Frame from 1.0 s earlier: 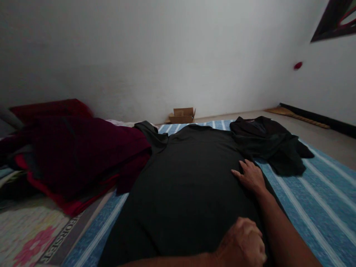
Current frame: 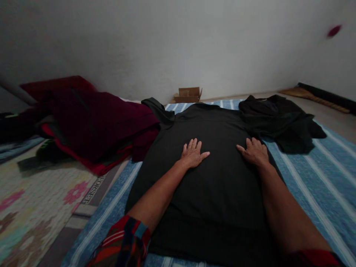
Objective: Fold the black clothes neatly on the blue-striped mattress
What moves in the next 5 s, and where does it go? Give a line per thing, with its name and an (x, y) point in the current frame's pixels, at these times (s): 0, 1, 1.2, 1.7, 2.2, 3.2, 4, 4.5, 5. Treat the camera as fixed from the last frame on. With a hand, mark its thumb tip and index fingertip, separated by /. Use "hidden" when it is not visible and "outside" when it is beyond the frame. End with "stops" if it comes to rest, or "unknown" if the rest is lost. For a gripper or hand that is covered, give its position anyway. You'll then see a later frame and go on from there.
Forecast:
left hand: (209, 153)/(200, 143) (159, 210)/(163, 206) (159, 210)/(159, 212) (158, 213)/(153, 220) (135, 208)/(137, 208) (140, 250)/(148, 254) (149, 220)/(146, 221) (146, 201)/(147, 199) (158, 202)/(164, 187)
right hand: (237, 145)/(246, 140) (226, 152)/(233, 147) (187, 175)/(190, 161) (181, 179)/(189, 163) (168, 207)/(168, 188) (167, 213)/(164, 196) (148, 247)/(155, 202) (144, 259)/(150, 208) (145, 256)/(150, 207)

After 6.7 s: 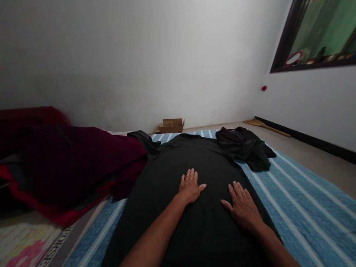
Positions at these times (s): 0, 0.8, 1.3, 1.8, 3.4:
left hand: (205, 182)/(197, 172) (195, 169)/(183, 163) unknown

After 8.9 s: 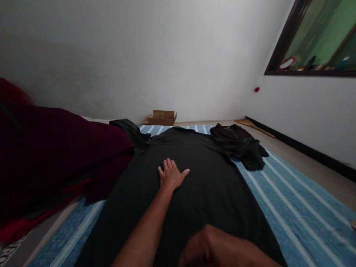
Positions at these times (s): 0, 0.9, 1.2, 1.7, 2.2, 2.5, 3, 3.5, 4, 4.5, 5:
left hand: (188, 168)/(172, 161) (187, 166)/(172, 160) (208, 154)/(205, 151) (217, 151)/(213, 147) (213, 146)/(211, 145) (214, 146)/(210, 143) (215, 146)/(210, 140) (212, 142)/(210, 139) (212, 140)/(210, 138) (211, 138)/(209, 137) (211, 139)/(207, 138)

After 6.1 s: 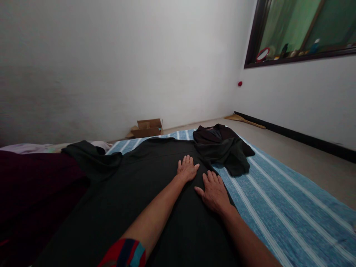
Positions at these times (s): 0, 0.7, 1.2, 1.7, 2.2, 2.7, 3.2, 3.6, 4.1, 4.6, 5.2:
dark green-black long-sleeved shirt: (152, 199) (152, 199) (152, 199) (151, 219) (158, 199) (161, 192) (160, 198) (154, 208) (141, 226) (139, 225) (131, 234)
left hand: (198, 164)/(192, 158) (196, 180)/(191, 171) (201, 200)/(193, 185) (205, 196)/(197, 182) (230, 151)/(230, 139) (235, 150)/(236, 139) (226, 137)/(229, 136) (158, 123)/(155, 125) (128, 167)/(123, 172) (131, 160)/(128, 158) (147, 195)/(146, 196)
right hand: (196, 187)/(204, 175) (204, 185)/(206, 176) (224, 194)/(223, 183) (228, 202)/(228, 201) (231, 212)/(235, 213) (230, 219)/(229, 218) (230, 218)/(229, 219) (211, 217)/(209, 215) (182, 258)/(177, 247) (178, 251)/(174, 233) (178, 253)/(174, 232)

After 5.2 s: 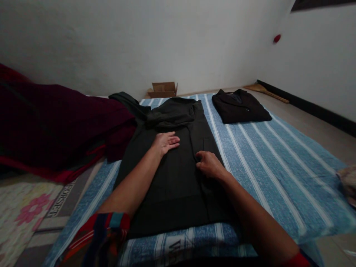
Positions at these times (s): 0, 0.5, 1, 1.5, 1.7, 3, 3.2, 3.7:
left hand: (175, 134)/(174, 134) (203, 173)/(199, 176) (205, 188)/(202, 182) (204, 187)/(200, 178) (201, 188)/(198, 180) unknown
right hand: (199, 165)/(195, 157) (199, 165)/(198, 156) (199, 165)/(195, 154) (220, 157)/(217, 152) (206, 183)/(201, 173) (197, 189)/(196, 175) (197, 189)/(196, 174) (199, 187)/(197, 174)

